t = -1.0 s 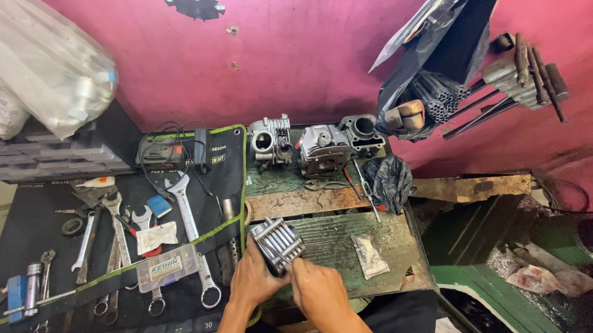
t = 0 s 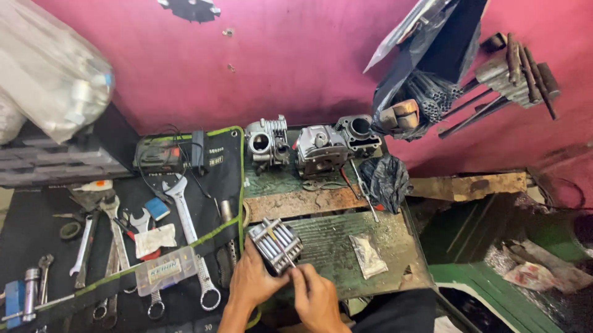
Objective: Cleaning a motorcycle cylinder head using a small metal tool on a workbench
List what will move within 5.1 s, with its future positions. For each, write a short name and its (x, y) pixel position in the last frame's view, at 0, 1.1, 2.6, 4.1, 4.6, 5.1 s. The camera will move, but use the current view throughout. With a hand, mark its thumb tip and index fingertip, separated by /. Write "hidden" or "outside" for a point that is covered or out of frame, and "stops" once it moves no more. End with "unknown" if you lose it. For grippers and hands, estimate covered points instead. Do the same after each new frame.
right hand: (295, 273)/(294, 275) (288, 269)/(298, 275) (291, 278)/(289, 260) (291, 271)/(295, 266) (288, 269)/(296, 275) (291, 270)/(294, 271)

